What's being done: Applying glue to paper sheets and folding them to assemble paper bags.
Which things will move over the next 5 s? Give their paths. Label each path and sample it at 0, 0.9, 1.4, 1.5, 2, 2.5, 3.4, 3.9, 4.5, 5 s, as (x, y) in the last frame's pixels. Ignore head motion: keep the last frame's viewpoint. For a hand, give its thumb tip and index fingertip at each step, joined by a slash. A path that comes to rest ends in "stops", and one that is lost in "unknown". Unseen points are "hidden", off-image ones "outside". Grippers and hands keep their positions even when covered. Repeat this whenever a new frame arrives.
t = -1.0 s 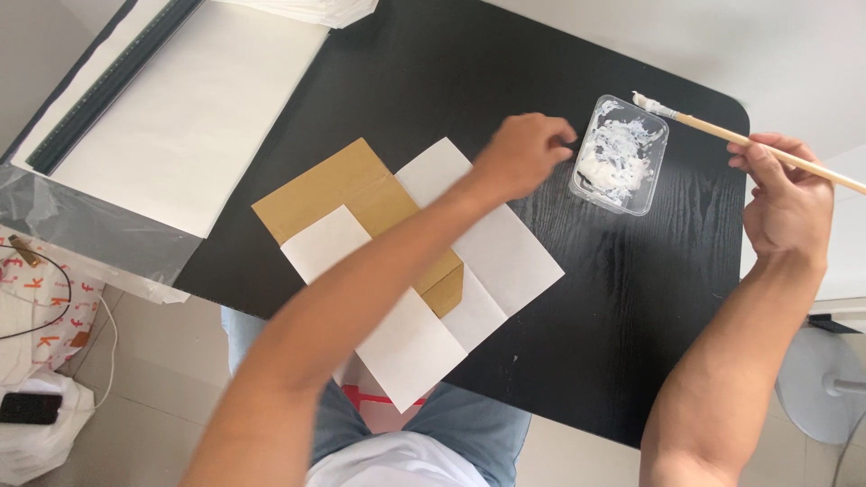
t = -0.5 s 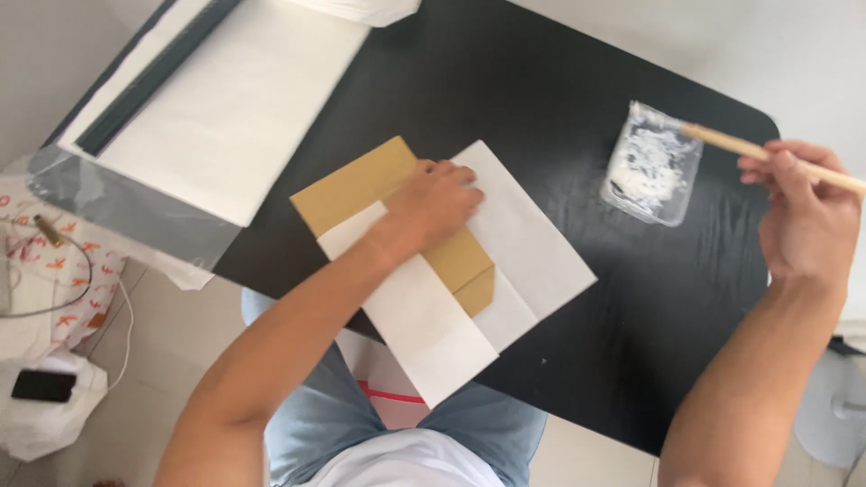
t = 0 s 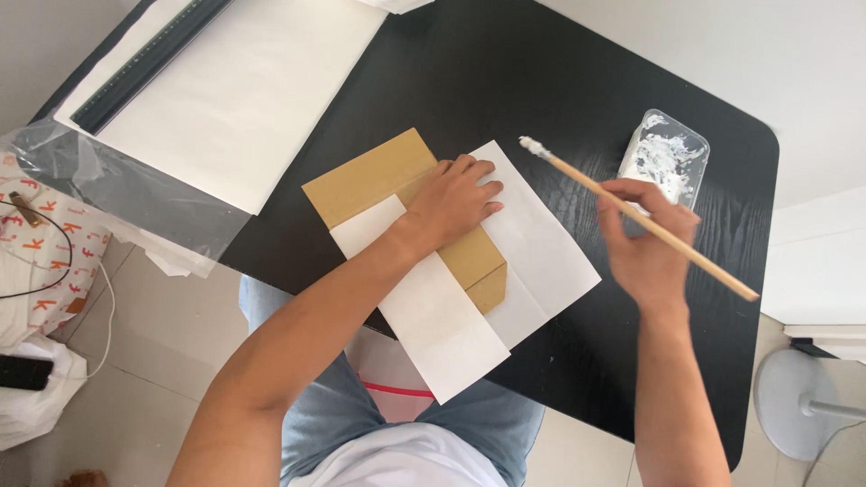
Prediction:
wooden-handled glue brush: (639, 218) (576, 217) (581, 228) (582, 232) (597, 252) (614, 281) (650, 327) (676, 356) (741, 349) (728, 333)
left hand: (499, 201)/(497, 190) (495, 195)/(498, 184) (493, 194)/(498, 184) (492, 193)/(497, 184) (491, 193)/(497, 185) (490, 192)/(497, 185) (491, 192)/(498, 183) (492, 193)/(498, 182) (493, 197)/(498, 182) (535, 253)/(536, 250)
right hand: (602, 197)/(600, 187) (549, 199)/(549, 192) (554, 209)/(552, 202) (555, 212)/(554, 206) (568, 229)/(567, 225) (584, 255)/(584, 250) (616, 297)/(614, 289) (645, 331)/(634, 320) (721, 330)/(709, 324) (724, 314)/(701, 318)

